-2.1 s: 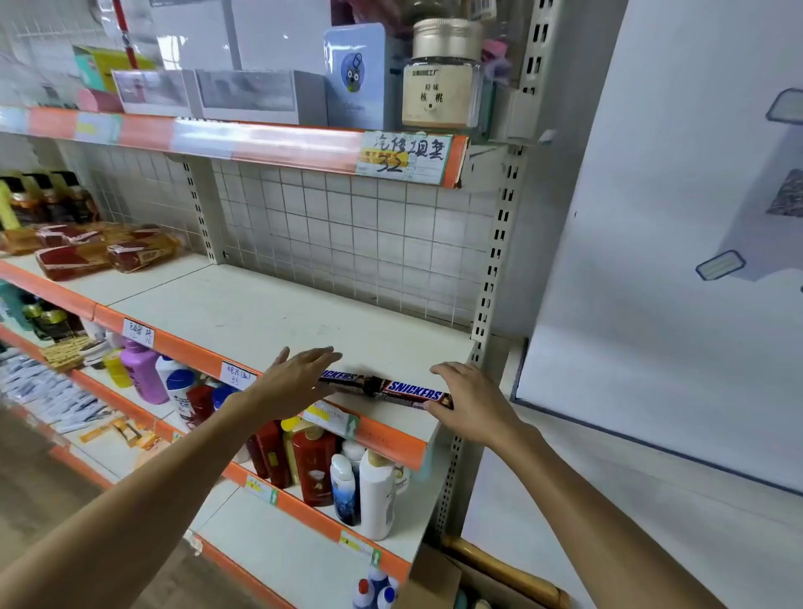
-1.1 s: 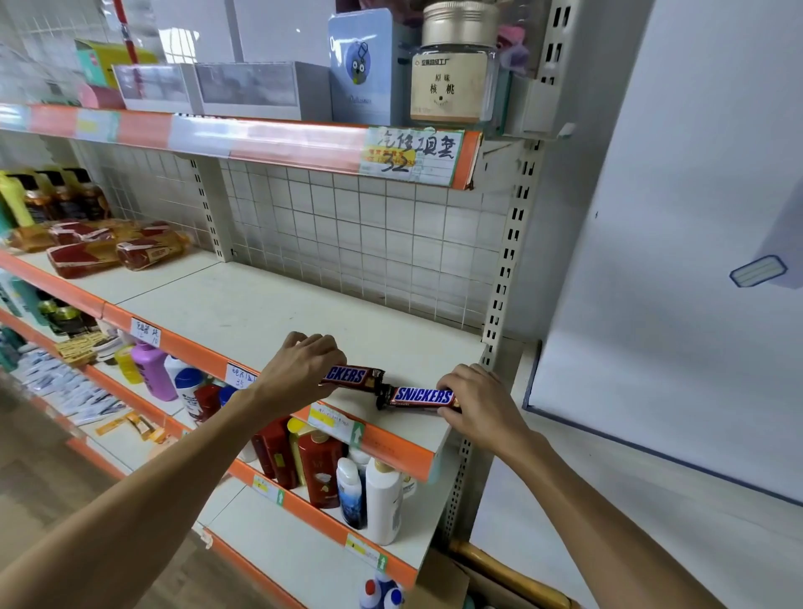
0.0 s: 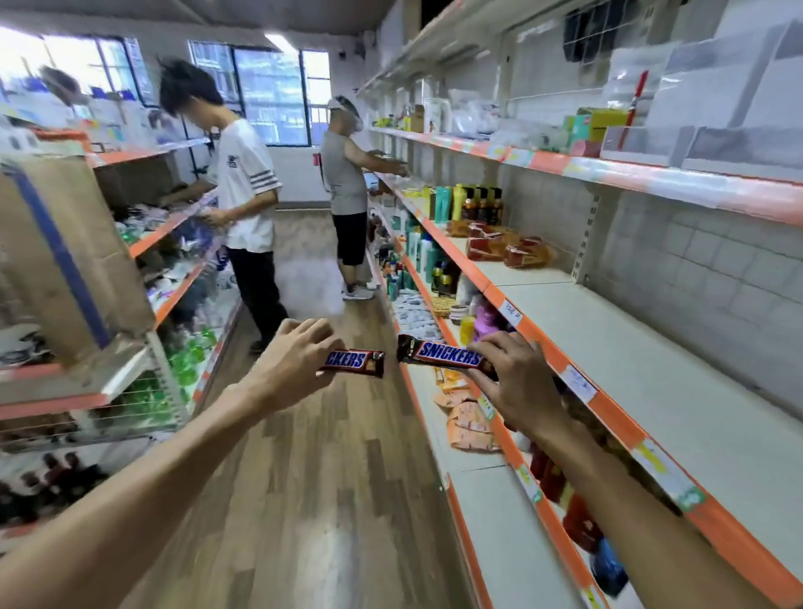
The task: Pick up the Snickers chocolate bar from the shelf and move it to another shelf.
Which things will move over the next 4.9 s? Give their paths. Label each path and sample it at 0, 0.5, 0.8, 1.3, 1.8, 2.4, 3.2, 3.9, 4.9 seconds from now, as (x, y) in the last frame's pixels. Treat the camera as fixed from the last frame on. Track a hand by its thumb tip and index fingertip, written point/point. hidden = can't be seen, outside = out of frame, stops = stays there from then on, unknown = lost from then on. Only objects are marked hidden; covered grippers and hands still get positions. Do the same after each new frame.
Snickers chocolate bar: (341, 362) (25, 401) outside outside outside outside outside outside outside
Snickers chocolate bar: (445, 355) (173, 363) (60, 375) (17, 334) outside outside outside outside outside
left hand: (333, 372)/(336, 355) outside outside outside outside outside outside outside outside
right hand: (469, 373)/(472, 349) (198, 371)/(195, 351) (82, 377)/(84, 360) (36, 337)/(33, 321) (7, 317)/(2, 302) outside outside outside outside

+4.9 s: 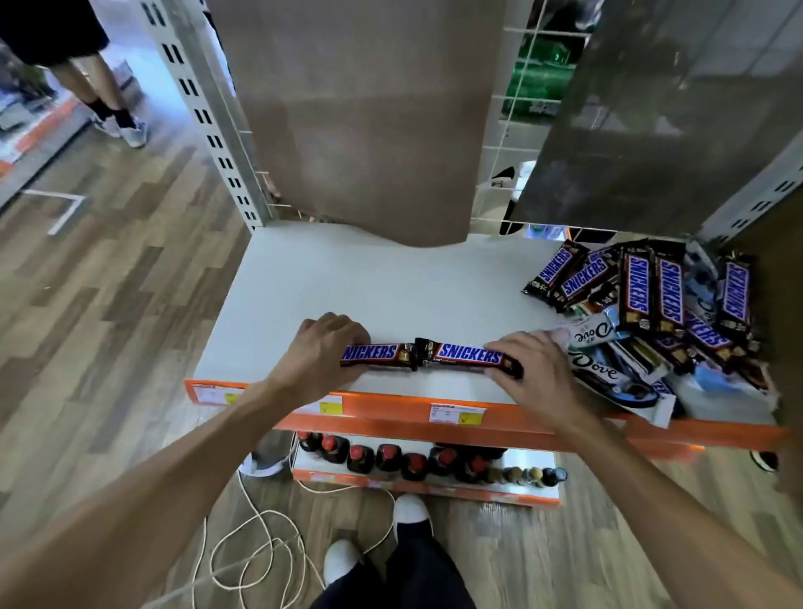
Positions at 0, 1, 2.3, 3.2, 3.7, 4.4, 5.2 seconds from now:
Snickers chocolate bar: (369, 354) (361, 351) (313, 231) (307, 226) (303, 219) stops
Snickers chocolate bar: (469, 357) (468, 356) (326, 258) (309, 235) (306, 230) stops
left hand: (366, 367)/(363, 344) (335, 361)/(338, 341) (285, 238)/(288, 215) (268, 232)/(277, 215) (257, 233)/(271, 214) (248, 241)/(270, 204) (304, 264)/(296, 231)
right hand: (488, 371)/(488, 350) (492, 374)/(495, 351) (347, 269)/(350, 251) (328, 247)/(333, 229) (334, 253)/(330, 233) (332, 247)/(325, 228) (362, 263)/(368, 232)

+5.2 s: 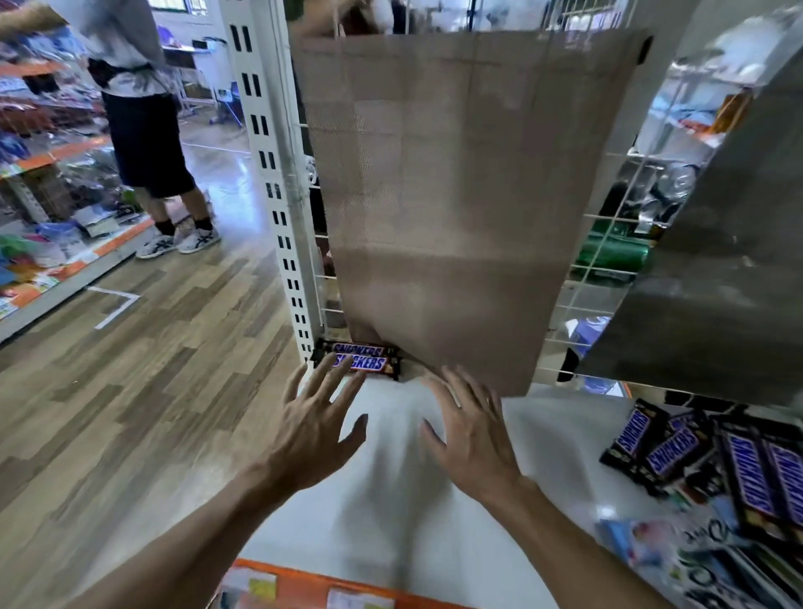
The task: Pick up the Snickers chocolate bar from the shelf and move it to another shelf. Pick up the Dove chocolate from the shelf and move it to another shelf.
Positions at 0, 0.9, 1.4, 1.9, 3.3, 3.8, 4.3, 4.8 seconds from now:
Snickers chocolate bar: (750, 475) (750, 475) (750, 475) (748, 474) (748, 466) (736, 458) (572, 473) (490, 523)
Snickers chocolate bar: (789, 483) (789, 483) (789, 483) (785, 490) outside outside (647, 531) (570, 566)
left hand: (363, 415)/(358, 376) (650, 521)/(609, 464) (794, 557)/(761, 496) (801, 538)/(740, 468) (763, 471)/(766, 489) (786, 470)/(761, 475) (581, 465)/(574, 461) (461, 517)/(469, 507)
right hand: (427, 419)/(433, 382) outside outside outside outside outside (688, 571)/(685, 532) (600, 604)/(598, 561)

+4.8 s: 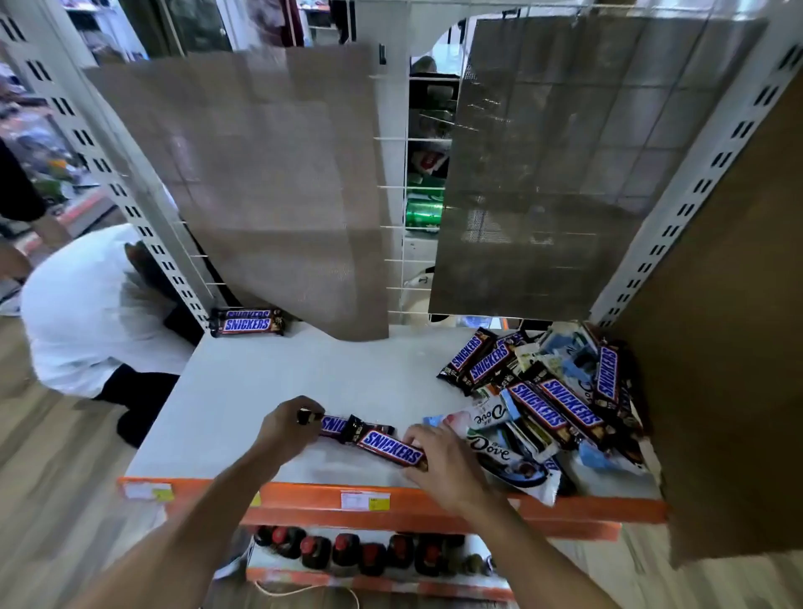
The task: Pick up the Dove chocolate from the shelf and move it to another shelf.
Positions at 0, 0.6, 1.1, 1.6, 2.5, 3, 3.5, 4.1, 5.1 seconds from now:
Snickers chocolate bar: (341, 428) (351, 429) (355, 429) (350, 428) (321, 433) (268, 420) (247, 382) (239, 344) (238, 333)
Snickers chocolate bar: (390, 447) (451, 428) (447, 431) (443, 426) (418, 421) (378, 415) (320, 402) (265, 369) (236, 346)
left hand: (315, 427)/(320, 419) (328, 440)/(318, 418) (326, 444)/(325, 419) (324, 445)/(322, 419) (290, 456)/(292, 427) (235, 444)/(237, 418) (217, 394)/(217, 378) (210, 356)/(211, 336) (192, 347)/(201, 323)
right hand: (402, 466)/(405, 440) (462, 449)/(466, 424) (466, 449)/(462, 425) (467, 442)/(461, 418) (439, 444)/(439, 417) (401, 434)/(402, 409) (348, 406)/(342, 387) (293, 369)/(288, 356) (263, 345)/(258, 333)

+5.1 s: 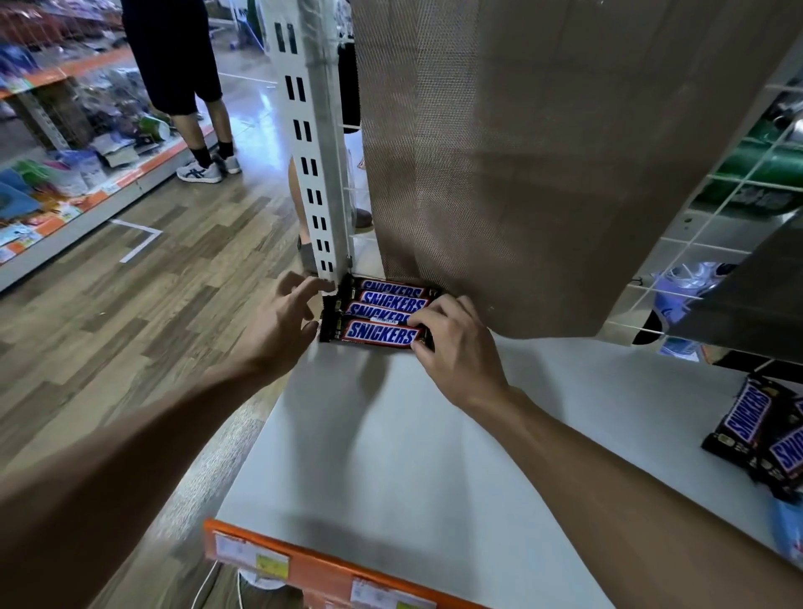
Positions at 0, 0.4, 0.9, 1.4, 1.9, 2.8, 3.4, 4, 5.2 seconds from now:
pink and light blue Dove bar: outside outside outside outside outside outside (789, 525) (594, 489) (536, 494)
white and brown Dove bar: outside outside outside outside outside outside outside (745, 606) (716, 543)
left hand: (314, 323)/(332, 290) (305, 335)/(316, 303) (342, 352)/(334, 300) (482, 443)/(459, 350) (802, 574)/(757, 425) outside outside/(801, 528) (599, 593)/(588, 524) (520, 500)/(528, 471)
right hand: (417, 339)/(413, 320) (413, 340)/(413, 326) (415, 355)/(425, 318) (558, 438)/(564, 360) outside outside outside outside outside

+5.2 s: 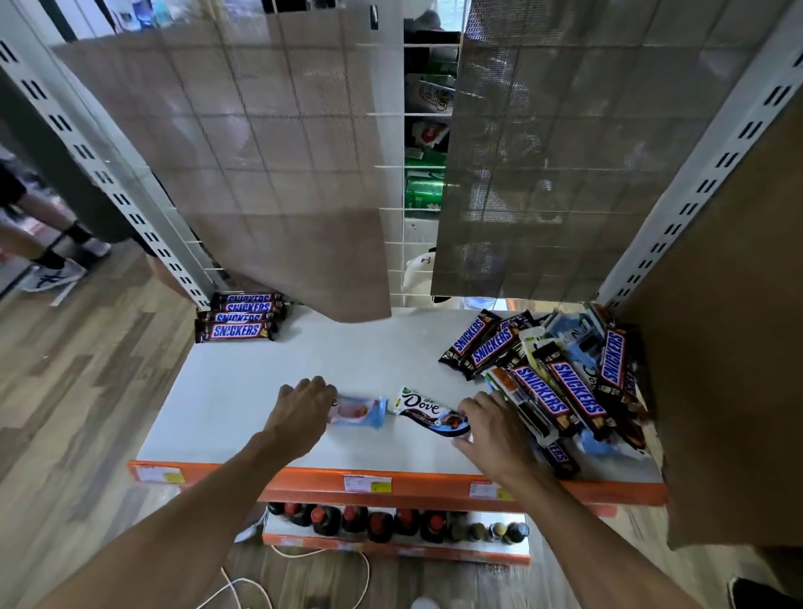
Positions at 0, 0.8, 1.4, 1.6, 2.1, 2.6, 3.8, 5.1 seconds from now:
pink and light blue Dove bar: (350, 411) (332, 402) (336, 338) (335, 324) (334, 306) (322, 300) hidden hidden
white and brown Dove bar: (433, 412) (419, 405) (393, 371) (375, 359) (347, 328) (331, 315) (323, 312) (320, 306)
left hand: (320, 412)/(330, 396) (299, 440)/(303, 407) (314, 357)/(312, 333) (313, 337)/(314, 313) (303, 322)/(312, 297) (292, 316)/(306, 295) (300, 318)/(302, 300) (301, 325)/(293, 298)
right hand: (452, 439)/(461, 417) (445, 442)/(449, 408) (415, 400)/(418, 372) (400, 379)/(400, 354) (371, 337)/(368, 319) (362, 319)/(351, 299) (343, 319)/(340, 303) (346, 306)/(348, 293)

